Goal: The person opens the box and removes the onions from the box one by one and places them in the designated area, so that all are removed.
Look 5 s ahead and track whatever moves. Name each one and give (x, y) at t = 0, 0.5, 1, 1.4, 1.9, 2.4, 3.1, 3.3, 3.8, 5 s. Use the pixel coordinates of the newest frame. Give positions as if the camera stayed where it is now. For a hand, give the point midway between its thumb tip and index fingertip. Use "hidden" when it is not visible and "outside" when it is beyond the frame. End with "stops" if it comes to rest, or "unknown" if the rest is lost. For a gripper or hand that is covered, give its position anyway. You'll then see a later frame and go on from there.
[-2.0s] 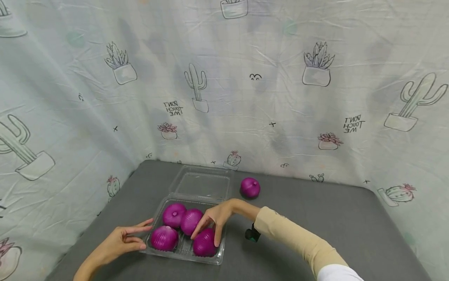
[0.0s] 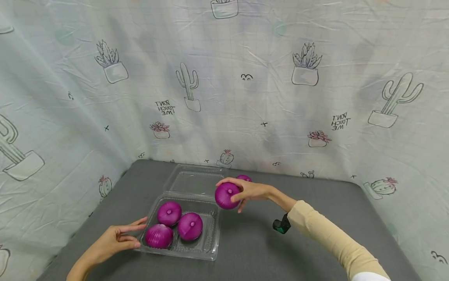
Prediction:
purple onion: (227, 195) (229, 195) (236, 206) (246, 220) (259, 229) (272, 219) (278, 194) (275, 193) (274, 186) (271, 185)
right hand: (220, 195) (220, 199) (226, 210) (235, 224) (252, 233) (265, 224) (270, 195) (266, 194) (266, 186) (265, 185)

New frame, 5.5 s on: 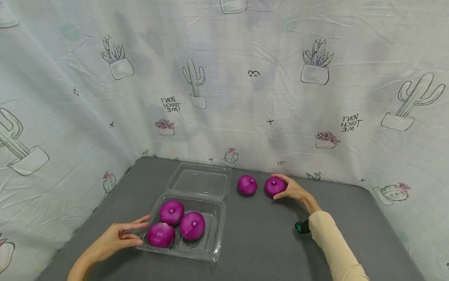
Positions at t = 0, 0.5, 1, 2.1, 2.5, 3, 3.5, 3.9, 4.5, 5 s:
purple onion: (192, 226) (192, 226) (192, 226) (192, 226) (192, 226) (192, 226) (192, 226) (189, 236) (199, 223) (200, 225)
right hand: (271, 187) (273, 186) (275, 185) (275, 189) (259, 201) (228, 219) (196, 210) (191, 210) (201, 220) (194, 226)

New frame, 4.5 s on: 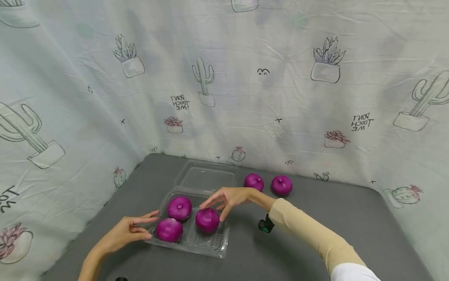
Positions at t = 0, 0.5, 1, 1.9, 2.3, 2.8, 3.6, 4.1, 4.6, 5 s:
purple onion: (207, 220) (208, 222) (208, 228) (212, 210) (220, 213) (235, 216) (264, 232) (287, 250) (301, 247) (305, 237)
right hand: (208, 217) (202, 222) (200, 234) (200, 217) (211, 222) (224, 223) (253, 233) (278, 255) (293, 249) (297, 238)

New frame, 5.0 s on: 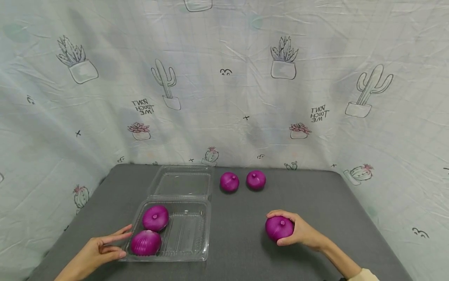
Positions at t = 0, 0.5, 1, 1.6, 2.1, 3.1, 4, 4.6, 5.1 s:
purple onion: (279, 228) (283, 219) (288, 210) (288, 200) (286, 188) (284, 183) stops
right hand: (271, 230) (275, 221) (281, 211) (281, 200) (280, 190) (279, 184) (279, 184) (281, 182) (282, 182)

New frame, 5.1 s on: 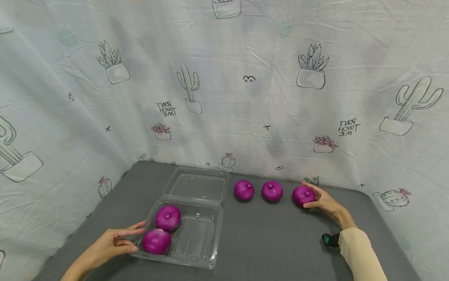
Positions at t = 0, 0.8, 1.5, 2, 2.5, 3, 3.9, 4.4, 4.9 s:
right hand: (301, 196) (309, 196) (322, 195) (315, 196) (285, 204) (239, 214) (186, 205) (168, 204) (169, 204)

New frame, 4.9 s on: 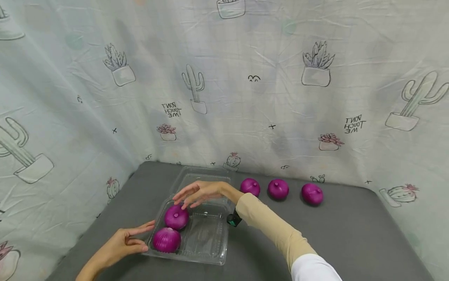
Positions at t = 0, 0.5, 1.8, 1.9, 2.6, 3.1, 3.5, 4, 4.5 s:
purple onion: (177, 217) (181, 218) (202, 232) (201, 233) (199, 235) (205, 224) (210, 222) (240, 223) (261, 236)
right hand: (177, 204) (175, 199) (198, 228) (198, 231) (192, 238) (193, 226) (199, 227) (228, 227) (249, 239)

